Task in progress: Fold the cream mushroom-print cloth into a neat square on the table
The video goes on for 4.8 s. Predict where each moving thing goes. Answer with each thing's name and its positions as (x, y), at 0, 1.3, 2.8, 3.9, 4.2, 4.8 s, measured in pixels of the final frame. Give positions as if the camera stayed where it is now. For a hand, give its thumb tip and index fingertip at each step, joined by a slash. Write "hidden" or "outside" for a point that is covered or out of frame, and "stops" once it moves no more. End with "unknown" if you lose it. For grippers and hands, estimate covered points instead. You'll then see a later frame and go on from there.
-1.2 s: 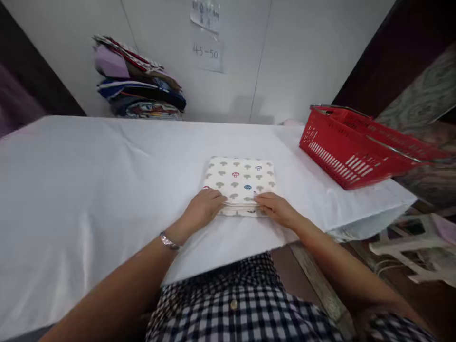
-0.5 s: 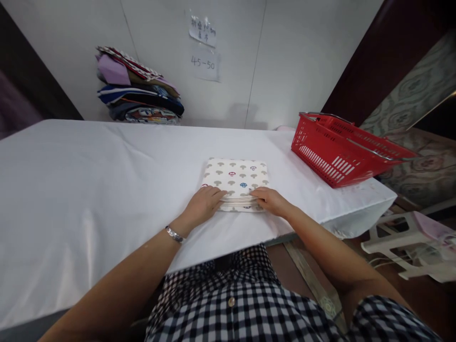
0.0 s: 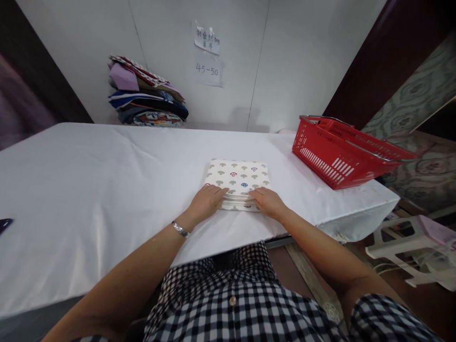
left hand: (222, 198)/(229, 192) (226, 200)/(232, 193) (239, 202)/(237, 204) (237, 202)/(239, 203) (227, 199)/(229, 203) (225, 200)/(231, 197)

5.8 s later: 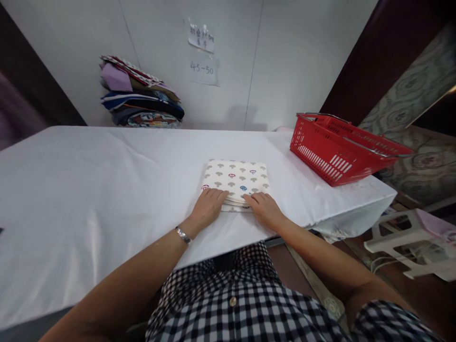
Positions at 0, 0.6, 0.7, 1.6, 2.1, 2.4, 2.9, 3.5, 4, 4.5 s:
left hand: (220, 198)/(228, 194) (220, 204)/(227, 203) (219, 204)/(227, 203) (221, 205)/(229, 199) (257, 203)/(265, 196) (257, 198)/(263, 194) (260, 196)/(266, 192) (263, 206)/(267, 197) (263, 213)/(270, 200) (248, 229)/(256, 216)
right hand: (253, 206)/(244, 197) (255, 210)/(246, 201) (256, 212)/(245, 202) (267, 191)/(265, 188) (266, 192)/(262, 187) (266, 193)/(262, 185) (265, 194)/(259, 186) (267, 196)/(260, 194) (261, 173)/(258, 164) (245, 190)/(245, 181)

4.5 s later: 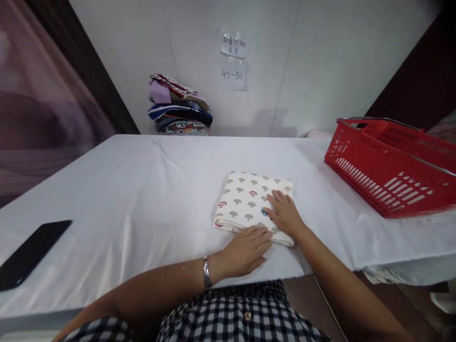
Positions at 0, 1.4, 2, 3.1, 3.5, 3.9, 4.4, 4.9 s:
cream mushroom-print cloth: (254, 205) (255, 204) (231, 185) (228, 190) stops
left hand: (266, 261)/(276, 246) (230, 203)/(223, 193) (214, 165)/(207, 158) (209, 217)/(209, 203) (213, 214)/(218, 207) (228, 218)/(231, 205) (225, 217)/(231, 215) (226, 211)/(226, 211)
right hand: (266, 209)/(266, 197) (251, 200)/(251, 189) (261, 183)/(260, 187) (239, 208)/(235, 202) (245, 208)/(238, 203) (246, 205)/(239, 201) (247, 205)/(239, 200) (243, 214)/(237, 204)

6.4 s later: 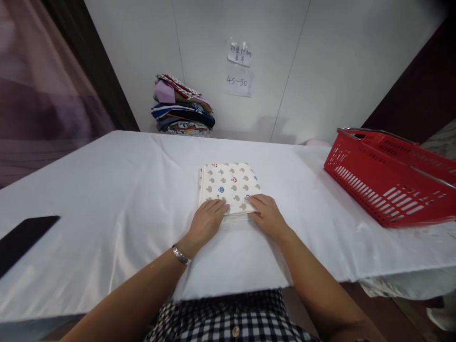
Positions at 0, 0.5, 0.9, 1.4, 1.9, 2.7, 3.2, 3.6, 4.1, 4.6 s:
left hand: (222, 211)/(230, 208) (226, 214)/(230, 204) (229, 213)/(232, 206) (229, 213)/(235, 201) (231, 214)/(237, 207) (235, 216)/(238, 205) (236, 215)/(238, 207) (234, 216)/(237, 209) (233, 214)/(236, 214) (233, 211)/(234, 212)
right hand: (252, 211)/(246, 200) (260, 214)/(258, 199) (265, 209)/(258, 199) (255, 215)/(251, 202) (249, 216)/(246, 203) (248, 213)/(243, 206) stops

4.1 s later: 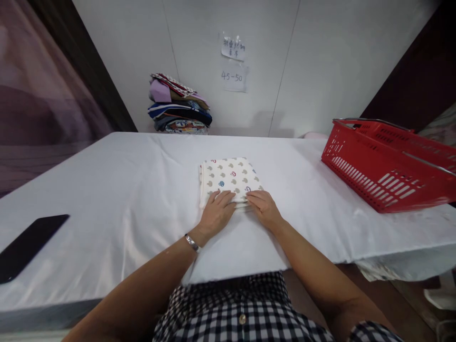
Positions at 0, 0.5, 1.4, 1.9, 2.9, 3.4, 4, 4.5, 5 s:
left hand: (233, 206)/(236, 205) (233, 203)/(234, 204) (232, 204)/(233, 208) (233, 205)/(237, 199) (233, 205)/(237, 201) (233, 204)/(238, 200) (232, 204)/(237, 203) (218, 208)/(221, 203) (214, 210)/(219, 207)
right hand: (250, 202)/(243, 198) (248, 204)/(242, 198) (252, 203)/(242, 198) (255, 200)/(246, 197) (264, 199)/(261, 184) (264, 201)/(261, 186) (256, 203)/(245, 197) (259, 204)/(246, 198) (260, 203)/(248, 199)

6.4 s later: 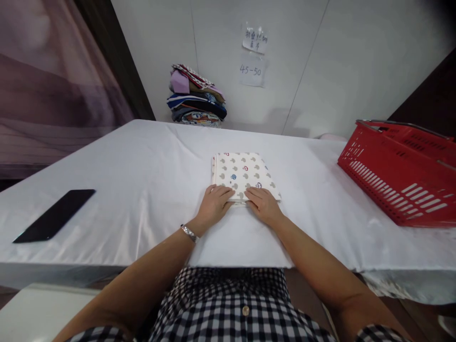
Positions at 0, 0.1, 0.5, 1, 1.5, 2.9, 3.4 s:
left hand: (232, 201)/(236, 194) (232, 200)/(236, 195) (232, 198)/(235, 195) (228, 208)/(231, 206) (233, 203)/(232, 203) (222, 196)/(222, 192) (216, 195)/(215, 190)
right hand: (248, 202)/(243, 193) (247, 204)/(242, 193) (249, 197)/(242, 191) (249, 197)/(243, 190) (248, 198)/(242, 191) (241, 203)/(233, 197) (247, 204)/(236, 199)

